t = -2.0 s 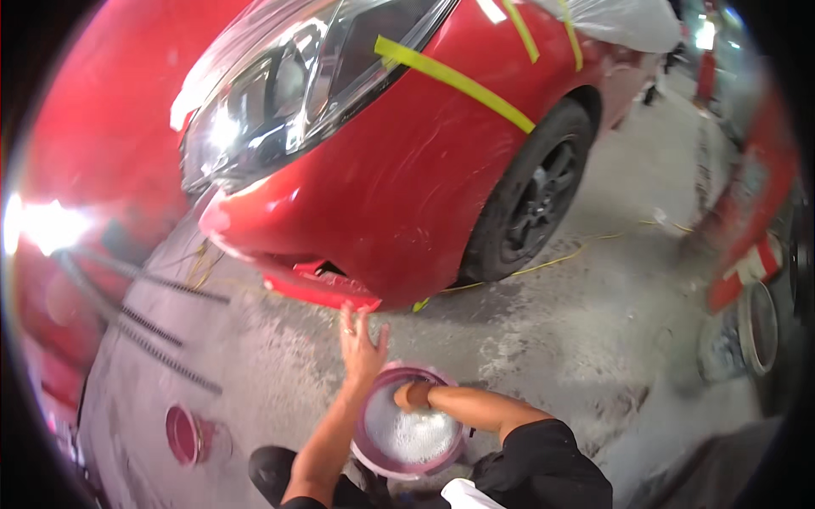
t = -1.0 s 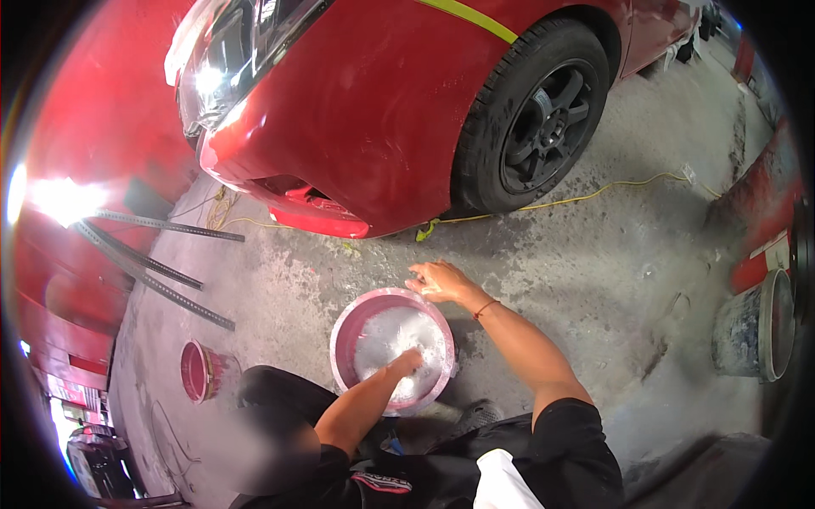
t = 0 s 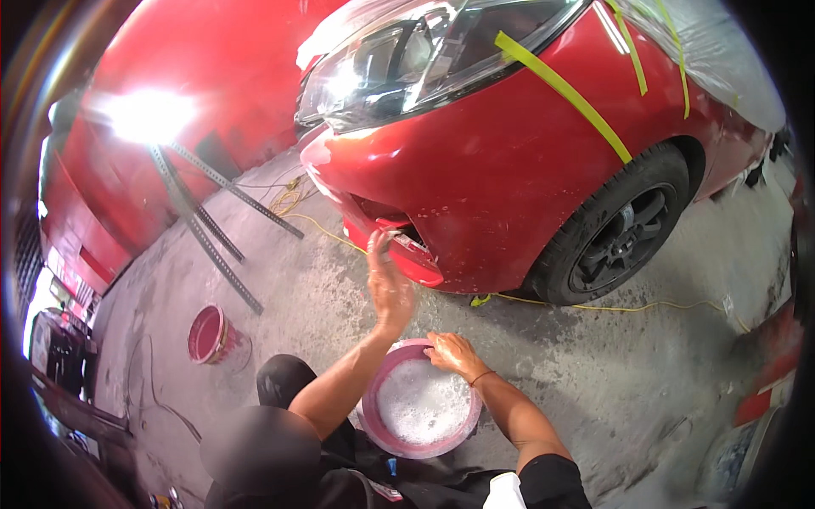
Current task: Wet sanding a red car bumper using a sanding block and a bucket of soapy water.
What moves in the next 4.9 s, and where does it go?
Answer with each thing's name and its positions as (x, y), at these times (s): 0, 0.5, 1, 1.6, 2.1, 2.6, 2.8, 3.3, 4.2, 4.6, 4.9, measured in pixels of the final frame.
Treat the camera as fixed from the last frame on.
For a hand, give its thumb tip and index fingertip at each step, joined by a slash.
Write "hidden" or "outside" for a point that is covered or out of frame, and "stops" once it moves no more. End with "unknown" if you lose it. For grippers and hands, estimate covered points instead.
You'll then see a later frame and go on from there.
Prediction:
dark sanding block: (386, 239) (407, 198) (516, 196) (520, 135) (530, 164) (457, 135) (458, 132) (491, 89) (464, 182) (476, 209) (487, 234)
left hand: (391, 259)/(381, 240) (444, 225)/(422, 194) (512, 245)/(524, 212) (525, 195)/(540, 159) (533, 205)/(556, 173) (487, 170)/(498, 131) (481, 170)/(493, 127) (512, 133)/(516, 87) (488, 210)/(499, 174) (491, 233)/(508, 203) (499, 258)/(512, 226)

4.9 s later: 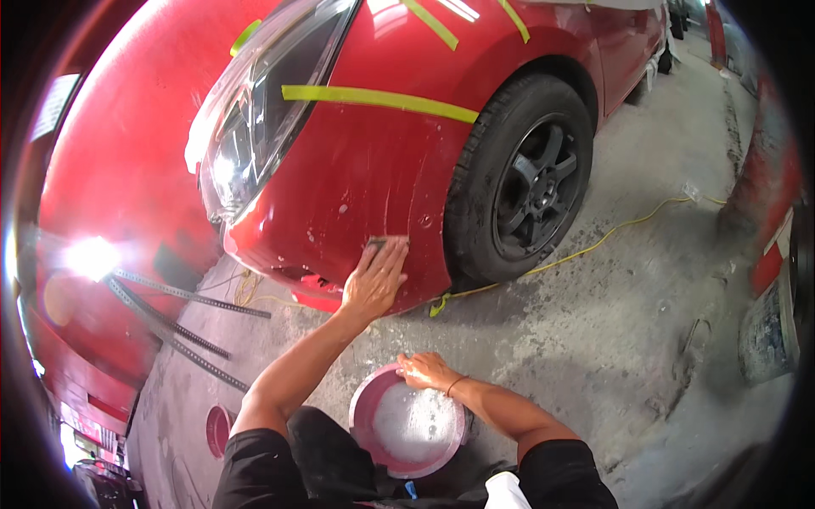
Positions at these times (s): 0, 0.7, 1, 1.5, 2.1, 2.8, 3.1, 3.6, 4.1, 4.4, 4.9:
dark sanding block: (385, 249) (369, 145) (304, 216) (248, 242) (262, 247) (246, 234) (255, 222) (229, 244) (274, 226) (250, 241) (240, 237)
left hand: (408, 266)/(404, 232) (407, 195)/(389, 156) (354, 239)/(322, 210) (248, 237)/(241, 240) (257, 235)/(267, 234) (251, 232)/(241, 226) (248, 218)/(242, 213) (242, 234)/(238, 229) (285, 221)/(259, 213) (267, 243)/(244, 223) (253, 238)/(238, 220)
right hand: (400, 372)/(403, 360) (400, 369)/(409, 361) (400, 370)/(409, 362) (403, 372)/(412, 363) (407, 368)/(417, 360) (405, 371)/(415, 362) (406, 367)/(418, 358) (410, 369)/(420, 358) (412, 368)/(423, 359) (407, 370)/(418, 362) (405, 368)/(417, 360)

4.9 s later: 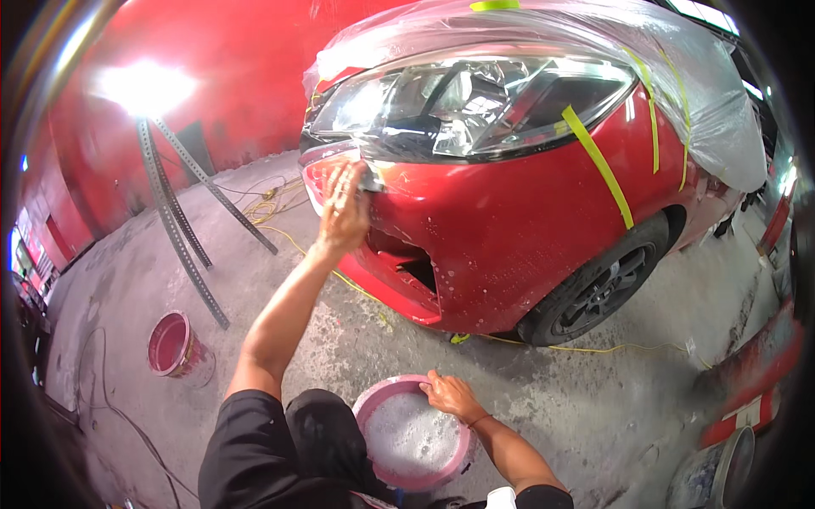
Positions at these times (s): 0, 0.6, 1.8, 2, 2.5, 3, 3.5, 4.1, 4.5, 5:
dark sanding block: (362, 181) (340, 174) (375, 206) (522, 215) (495, 232) (496, 300) (439, 397) (423, 412) (492, 358) (489, 329)
left hand: (373, 190)/(372, 163) (345, 179)/(347, 160) (408, 241)/(394, 197) (534, 247)/(533, 198) (519, 263)/(511, 217) (477, 324)/(482, 297) (414, 379)/(398, 361) (424, 395)/(430, 388) (420, 394)/(426, 385) (424, 386)/(429, 375)
right hand: (426, 385)/(437, 381) (424, 386)/(437, 382) (421, 385)/(432, 382) (423, 386)/(434, 383) (421, 384)/(430, 383) (429, 375)/(436, 352) (431, 400)/(429, 387) (432, 417)/(437, 416) (490, 339)/(503, 354) (491, 311)/(509, 323)

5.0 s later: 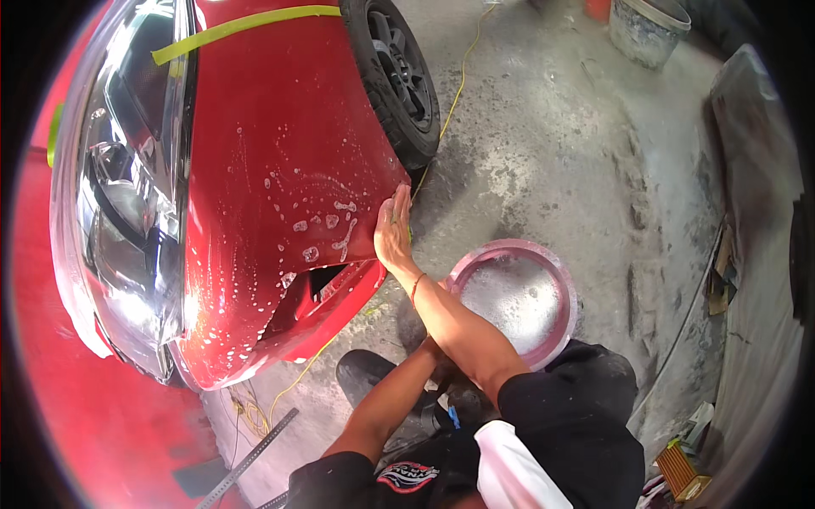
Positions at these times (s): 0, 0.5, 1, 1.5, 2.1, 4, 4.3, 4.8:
dark sanding block: (393, 210) (394, 179) (330, 264) (319, 149) (274, 201) (210, 169) (217, 96) (230, 126)
left hand: (446, 289)/(434, 280) (453, 295)/(444, 289) (452, 292)/(438, 282) (461, 293)/(447, 282) (457, 314)/(452, 297) (453, 313)/(450, 300) (451, 309)/(446, 299) (448, 306)/(444, 300)
right hand: (373, 205)/(391, 185) (362, 204)/(384, 173) (315, 269)/(341, 222) (296, 189)/(317, 126) (255, 238)/(252, 161) (193, 192)/(195, 108) (187, 140)/(204, 69) (195, 159)/(203, 87)

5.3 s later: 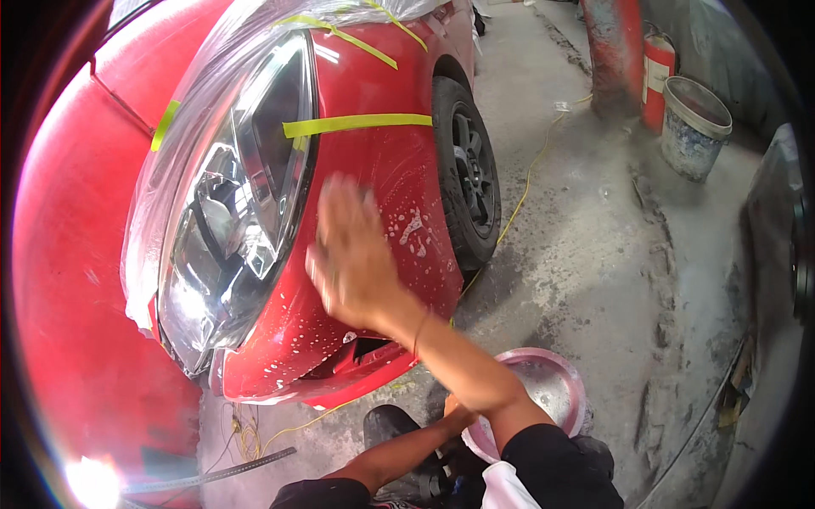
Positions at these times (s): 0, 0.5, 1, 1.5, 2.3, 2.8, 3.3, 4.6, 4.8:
dark sanding block: (341, 223) (386, 277) (431, 290) (437, 327) (414, 214) (432, 261) (446, 283) (433, 162) (441, 140)
left hand: (478, 400)/(476, 396) (485, 392)/(482, 387) (488, 384)/(480, 373) (480, 386)/(472, 376) (476, 416)/(476, 402) (471, 423)/(475, 407) (461, 411)/(455, 397) (483, 384)/(476, 378) (487, 386)/(481, 378)
right hand: (312, 251)/(327, 188) (367, 272)/(390, 228) (420, 289)/(445, 269) (430, 318)/(449, 307) (406, 221)/(429, 194) (429, 262)/(448, 247) (425, 277)/(436, 270) (415, 173)/(431, 151) (414, 154)/(434, 131)

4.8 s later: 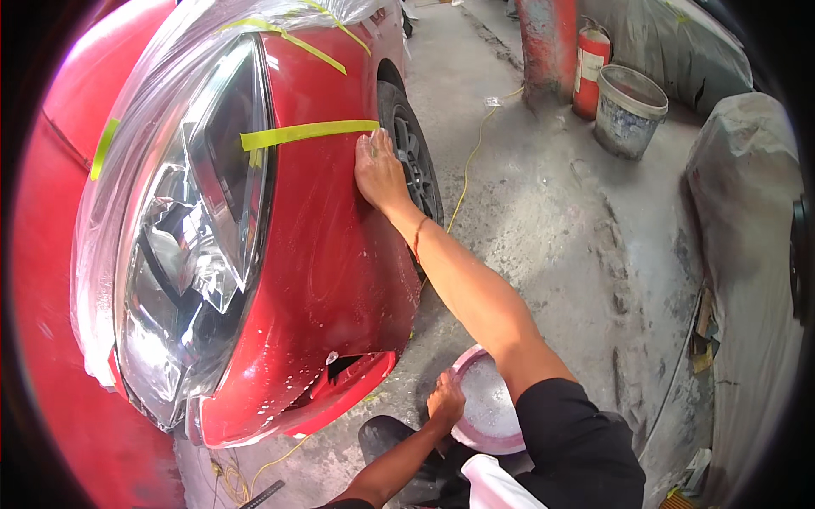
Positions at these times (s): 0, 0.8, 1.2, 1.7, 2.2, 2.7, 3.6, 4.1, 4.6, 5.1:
dark sanding block: (374, 150) (375, 150) (355, 204) (383, 334) (370, 355) (379, 367) (358, 332) (388, 346) (377, 362) (397, 357)
left hand: (454, 383)/(445, 377) (453, 383)/(444, 375) (451, 399)/(442, 387) (442, 383)/(431, 378) (440, 381)/(431, 376) (438, 386)/(427, 379) (425, 397)/(418, 381) (451, 378)/(441, 372) (450, 379)/(439, 372) (457, 378)/(447, 371)
right hand: (349, 167)/(367, 141) (361, 153)/(374, 138) (337, 211)/(355, 184) (376, 325)/(394, 313) (361, 345)/(376, 336) (369, 361)/(388, 347) (338, 341)/(359, 307) (369, 353)/(394, 323) (357, 371)/(383, 340) (392, 350)/(400, 343)

